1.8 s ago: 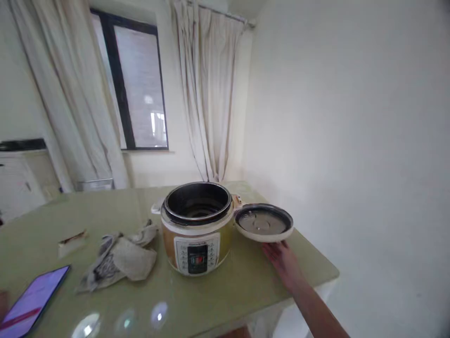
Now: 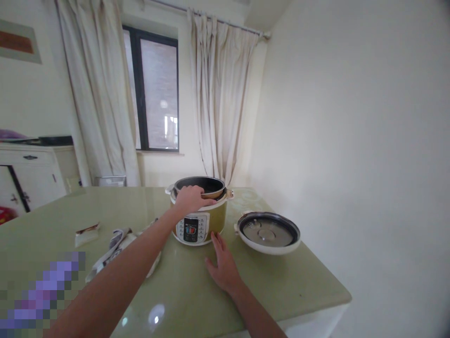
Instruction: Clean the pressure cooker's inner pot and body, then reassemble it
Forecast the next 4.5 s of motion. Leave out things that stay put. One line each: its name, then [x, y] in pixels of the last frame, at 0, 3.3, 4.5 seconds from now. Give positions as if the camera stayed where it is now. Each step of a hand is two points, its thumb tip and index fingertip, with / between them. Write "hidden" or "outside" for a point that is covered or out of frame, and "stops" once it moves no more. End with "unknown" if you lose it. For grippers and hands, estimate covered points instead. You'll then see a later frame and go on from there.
gold and white pressure cooker body: [200, 221] [182, 192] [182, 192]
black and copper inner pot: [201, 186] [215, 315] [215, 315]
beige patterned cloth: [116, 250] [211, 219] [219, 214]
left hand: [216, 198]/[201, 200] [206, 211]/[205, 192] [196, 189]/[195, 191]
right hand: [209, 260]/[212, 232] [225, 229]/[235, 190] [239, 183]/[244, 187]

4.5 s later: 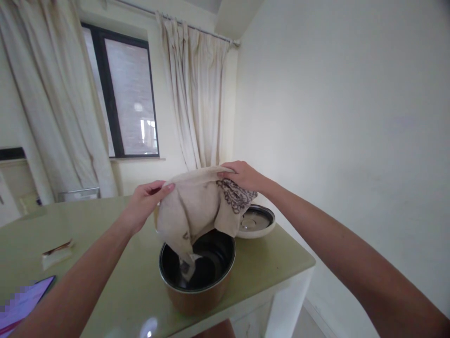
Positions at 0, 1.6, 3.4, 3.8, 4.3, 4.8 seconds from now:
black and copper inner pot: [199, 272] [199, 272] [199, 272] [199, 272] [192, 247] [188, 253]
beige patterned cloth: [199, 207] [186, 219] [199, 224] [198, 251] [202, 270] [200, 274]
left hand: [177, 187]/[177, 190] [167, 162]/[187, 171] [175, 185]/[173, 182] [147, 258]/[154, 250] [187, 270]/[190, 267] [182, 271]/[178, 285]
right hand: [217, 178]/[222, 181] [199, 188]/[188, 204] [215, 194]/[225, 189] [245, 250]/[245, 237] [184, 314]/[200, 284] [194, 315]/[202, 289]

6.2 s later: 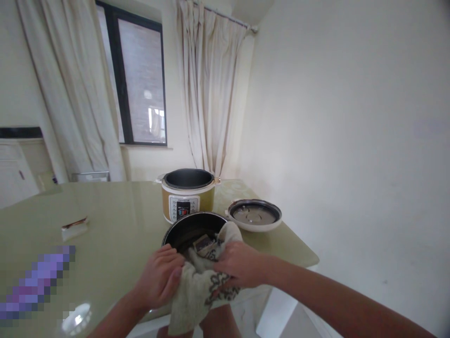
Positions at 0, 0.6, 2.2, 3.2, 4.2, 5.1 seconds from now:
black and copper inner pot: [198, 244] [184, 250] [191, 244] [192, 247] [202, 247] [200, 246]
beige patterned cloth: [202, 280] [194, 283] [199, 271] [191, 257] [194, 264] [197, 245]
left hand: [180, 263]/[177, 278] [162, 268]/[167, 275] [180, 253]/[170, 269] [202, 282]/[184, 285] [204, 283]/[187, 274] [204, 285]/[210, 281]
right hand: [216, 286]/[221, 274] [208, 289]/[211, 278] [215, 273]/[220, 268] [205, 266]/[198, 271] [190, 273]/[180, 265] [211, 246]/[202, 248]

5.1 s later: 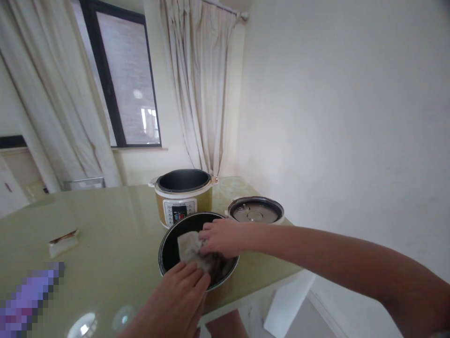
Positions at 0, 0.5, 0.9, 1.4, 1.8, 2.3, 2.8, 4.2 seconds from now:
black and copper inner pot: [198, 253] [207, 260] [202, 266] [200, 259] [205, 264] [206, 262] [199, 258] [192, 274]
beige patterned cloth: [196, 253] [199, 244] [215, 262] [206, 265] [216, 263] [211, 258] [214, 252] [199, 236]
left hand: [204, 296]/[211, 292] [217, 298]/[210, 303] [199, 302]/[194, 308] [195, 302]/[206, 290] [212, 306]/[202, 312] [209, 303]/[196, 307] [201, 297]/[185, 298] [190, 207]/[198, 204]
right hand: [211, 252]/[201, 255] [204, 245]/[207, 245] [220, 261]/[220, 255] [209, 274]/[197, 275] [220, 253]/[219, 253] [221, 252]/[218, 247] [211, 250]/[206, 234] [195, 216]/[197, 206]

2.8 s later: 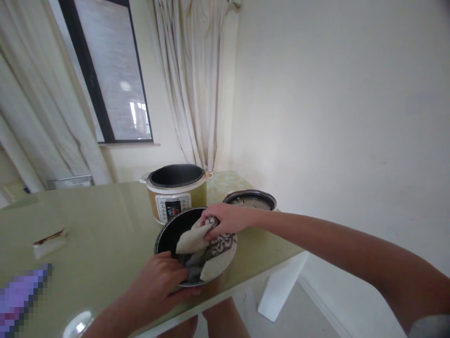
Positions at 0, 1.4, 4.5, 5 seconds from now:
black and copper inner pot: [194, 251] [187, 266] [171, 269] [184, 261]
beige patterned cloth: [209, 244] [194, 230] [186, 252] [195, 248]
left hand: [197, 288]/[181, 290] [183, 201]/[191, 199] [216, 285]/[213, 289] unknown
right hand: [206, 243]/[200, 228] [189, 210]/[190, 200] [205, 238]/[205, 220] [208, 229]/[205, 217]

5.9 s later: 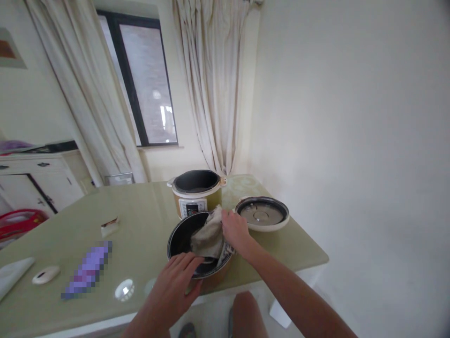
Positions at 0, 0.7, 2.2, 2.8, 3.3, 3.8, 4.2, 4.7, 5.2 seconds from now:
black and copper inner pot: [197, 247] [200, 243] [203, 245] [203, 233] [203, 223] [200, 223] [202, 223] [203, 224] [212, 229]
beige patterned cloth: [212, 237] [209, 247] [216, 263] [211, 251] [206, 231] [212, 239] [202, 237] [204, 241] [207, 244]
left hand: [194, 276]/[203, 261] [198, 257]/[206, 240] [215, 270]/[209, 259] [210, 259]/[201, 253] [206, 223]/[202, 231] [212, 251]/[208, 235] [198, 248]/[196, 237] [198, 247]/[198, 239] [204, 255]/[202, 242]
right hand: [226, 224]/[223, 217] [226, 236]/[226, 223] [221, 233]/[215, 234] [224, 225]/[217, 234] [212, 216]/[210, 222] [214, 210]/[213, 213] [215, 206]/[214, 215] [215, 211]/[215, 219] [230, 215]/[227, 223]

